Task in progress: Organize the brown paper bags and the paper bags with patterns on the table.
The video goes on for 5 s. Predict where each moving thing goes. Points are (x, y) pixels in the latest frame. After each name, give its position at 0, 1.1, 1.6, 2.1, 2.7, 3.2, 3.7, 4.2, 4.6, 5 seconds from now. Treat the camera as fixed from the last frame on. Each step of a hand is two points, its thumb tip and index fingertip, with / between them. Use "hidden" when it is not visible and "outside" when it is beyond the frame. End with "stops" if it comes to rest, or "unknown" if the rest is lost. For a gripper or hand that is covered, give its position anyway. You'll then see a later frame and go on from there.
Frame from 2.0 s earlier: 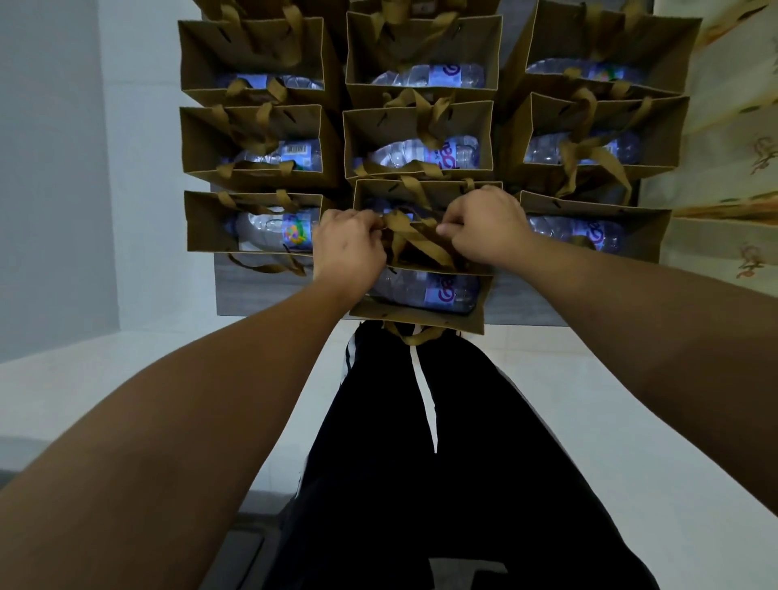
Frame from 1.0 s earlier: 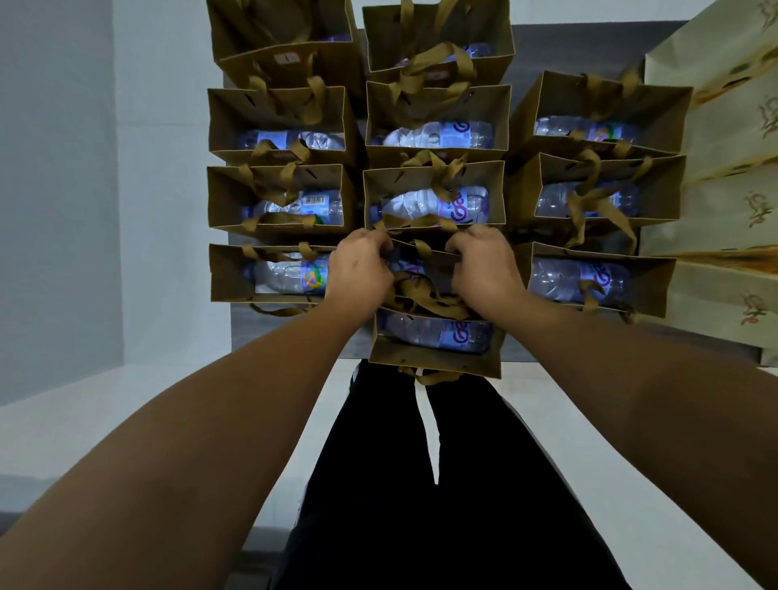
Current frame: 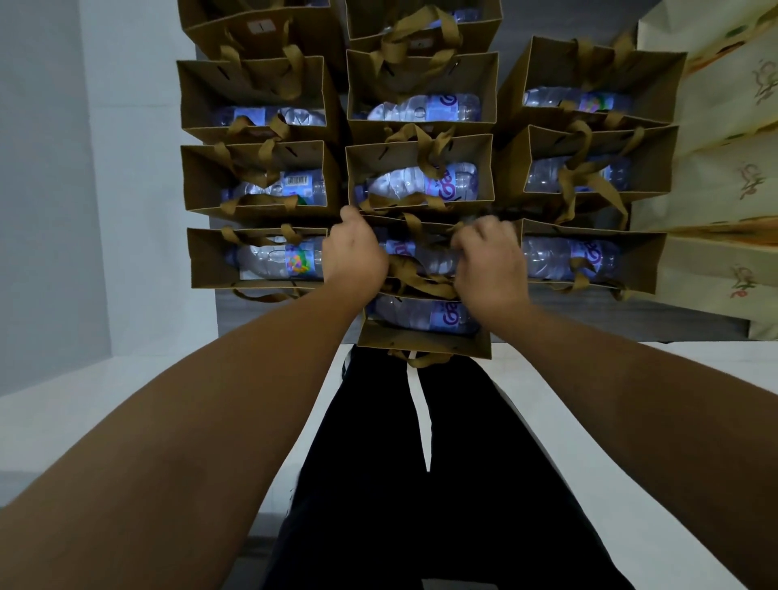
brown paper bag with water bottle: (421, 253) (461, 207) outside outside outside (442, 217) (445, 256) (435, 246) (414, 242) (422, 251)
left hand: (370, 242)/(358, 220) (394, 130)/(419, 88) outside unknown
right hand: (467, 256)/(460, 238) (482, 219)/(469, 235) (497, 69)/(497, 27) unknown

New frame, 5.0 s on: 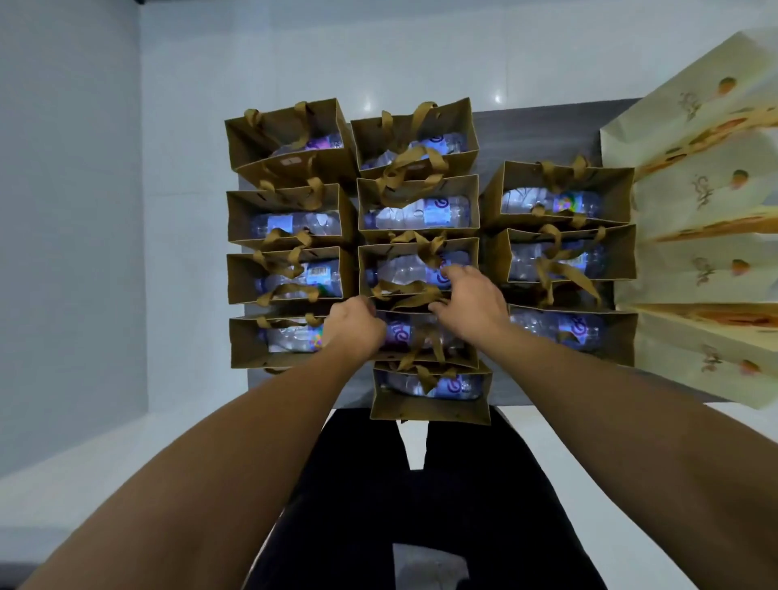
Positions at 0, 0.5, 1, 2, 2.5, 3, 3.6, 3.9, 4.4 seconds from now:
brown paper bag with water bottle: (413, 270) (411, 272) (409, 271) (401, 260) (388, 212) (367, 191) (391, 200) (378, 198) (366, 211)
left hand: (373, 319)/(376, 313) (374, 272)/(365, 282) (368, 276)/(360, 272) (328, 220)/(329, 226) (292, 148)/(286, 168) (280, 105)/(278, 129) (294, 109)/(295, 130) (295, 96)/(297, 119) (293, 119)/(291, 139)
right hand: (432, 301)/(443, 272) (427, 279)/(428, 277) (425, 259)/(423, 264) (471, 227)/(486, 236) (450, 167)/(482, 142) (403, 222)/(421, 45) (378, 195)/(377, 116) (407, 203)/(430, 171) (383, 233)/(387, 228)

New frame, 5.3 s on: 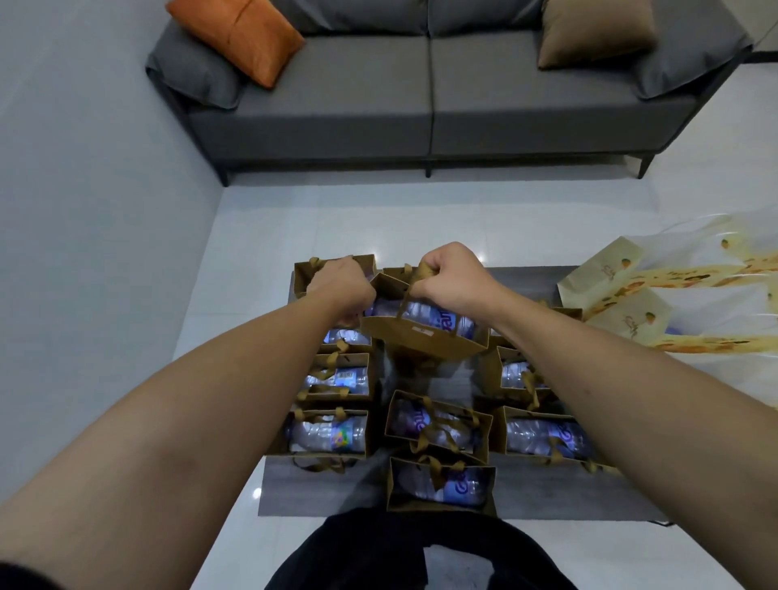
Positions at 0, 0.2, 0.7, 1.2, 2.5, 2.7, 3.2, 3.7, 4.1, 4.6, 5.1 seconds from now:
brown paper bag with water bottle: (423, 321) (392, 344) (307, 429) (294, 508) (334, 487) stops
left hand: (358, 298)/(360, 301) (330, 316)/(328, 320) (227, 430)/(217, 435) (193, 521)/(201, 516) (283, 442)/(278, 451) (324, 423)/(322, 426) (396, 401)/(395, 394) (399, 406)/(397, 392) (438, 383)/(442, 377) (501, 360)/(513, 330) (501, 314)/(499, 305)
right hand: (419, 293)/(430, 290) (380, 319)/(389, 318) (254, 420)/(266, 423) (225, 522)/(239, 520) (309, 486)/(319, 454) (366, 471)/(375, 452) (452, 416)/(463, 397) (456, 397)/(453, 394) (487, 388)/(487, 382) (536, 400)/(541, 381) (571, 340)/(579, 335)

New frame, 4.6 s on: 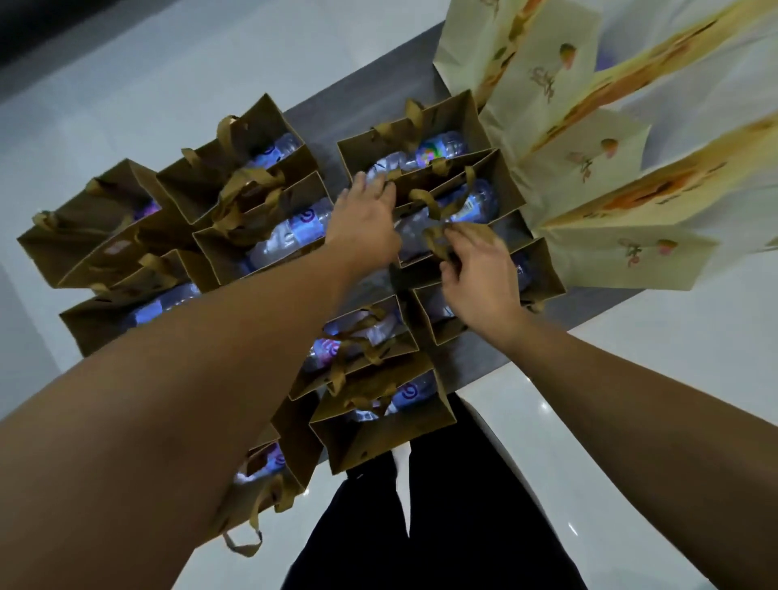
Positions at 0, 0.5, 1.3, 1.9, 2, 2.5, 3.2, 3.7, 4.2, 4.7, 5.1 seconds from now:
brown paper bag with water bottle: (353, 347) (353, 347) (353, 347) (353, 347) (353, 347) (353, 347) (353, 347) (353, 347) (353, 347) (334, 355) (345, 377)
brown paper bag with water bottle: (416, 144) (415, 146) (403, 131) (289, 248) (280, 263) (282, 274) (301, 271) (302, 299) stops
left hand: (387, 230)/(388, 175) (357, 162)/(350, 147) (305, 140)/(303, 134) (143, 290)/(164, 299) (150, 307)/(165, 308) (149, 307)/(169, 306) (196, 306)/(200, 301) (243, 345)/(243, 336) (291, 384)/(288, 383) (287, 371)/(283, 369) (302, 405)/(293, 398)
right hand: (448, 264)/(448, 233) (467, 152)/(477, 138) (484, 90)/(482, 99) (363, 203)/(366, 214) (347, 222)/(352, 228) (344, 226)/(351, 232) (359, 232)/(364, 239) (374, 285)/(373, 285) (358, 372)/(366, 359) (365, 347)/(364, 335) (404, 380)/(394, 362)

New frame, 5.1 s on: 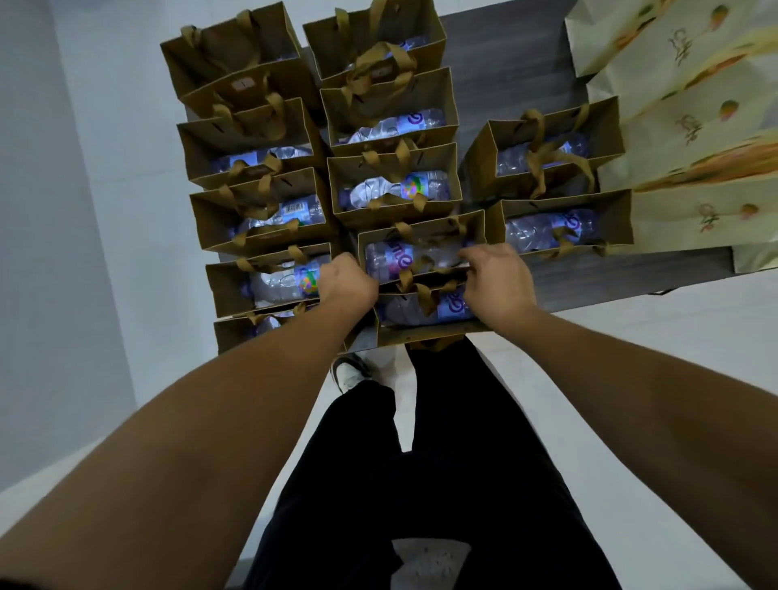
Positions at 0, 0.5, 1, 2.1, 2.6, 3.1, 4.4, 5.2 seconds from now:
brown paper bag with water bottle: (425, 311) (431, 310) (436, 308) (443, 321) (475, 264) (552, 4) (510, 26) (510, 26)
brown paper bag with water bottle: (547, 148) (547, 148) (547, 148) (547, 148) (547, 148) (547, 148) (555, 131) (537, 122)
left hand: (366, 277)/(357, 272) (385, 309)/(373, 318) (380, 306)/(374, 297) (390, 316)/(385, 317) (410, 210)/(402, 216) outside (542, 128)/(516, 103) (518, 112)/(513, 74)
right hand: (472, 275)/(464, 260) (452, 334)/(479, 321) (472, 322)/(475, 318) (491, 339)/(486, 338) (559, 270)/(552, 266) outside (581, 137)/(573, 149) (567, 103)/(561, 97)

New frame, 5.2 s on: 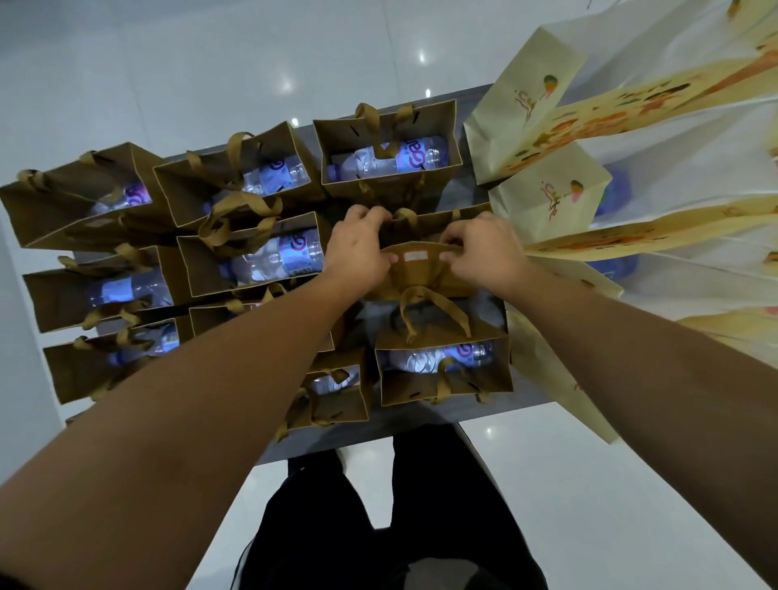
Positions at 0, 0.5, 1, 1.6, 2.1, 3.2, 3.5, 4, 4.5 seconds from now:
brown paper bag with water bottle: (422, 253) (436, 286) (424, 284) (424, 284) (424, 284) (424, 284) (424, 284) (424, 281) (413, 250)
brown paper bag with water bottle: (442, 362) (442, 362) (446, 379) (435, 503) (330, 525) (309, 462) stops
left hand: (394, 254)/(389, 212) (388, 320)/(384, 270) (399, 365)/(400, 356) (394, 486)/(368, 486) (266, 515)/(268, 521) (288, 426)/(279, 418) (340, 303)/(336, 293) (356, 207)/(357, 171) (356, 207)/(358, 189)
right hand: (440, 250)/(439, 237) (458, 360)/(474, 362) (472, 412)/(466, 405) (469, 547)/(461, 532) (352, 559)/(349, 546) (407, 415)/(410, 399) (453, 332)/(470, 303) (487, 263)/(489, 271) (481, 224)/(470, 236)

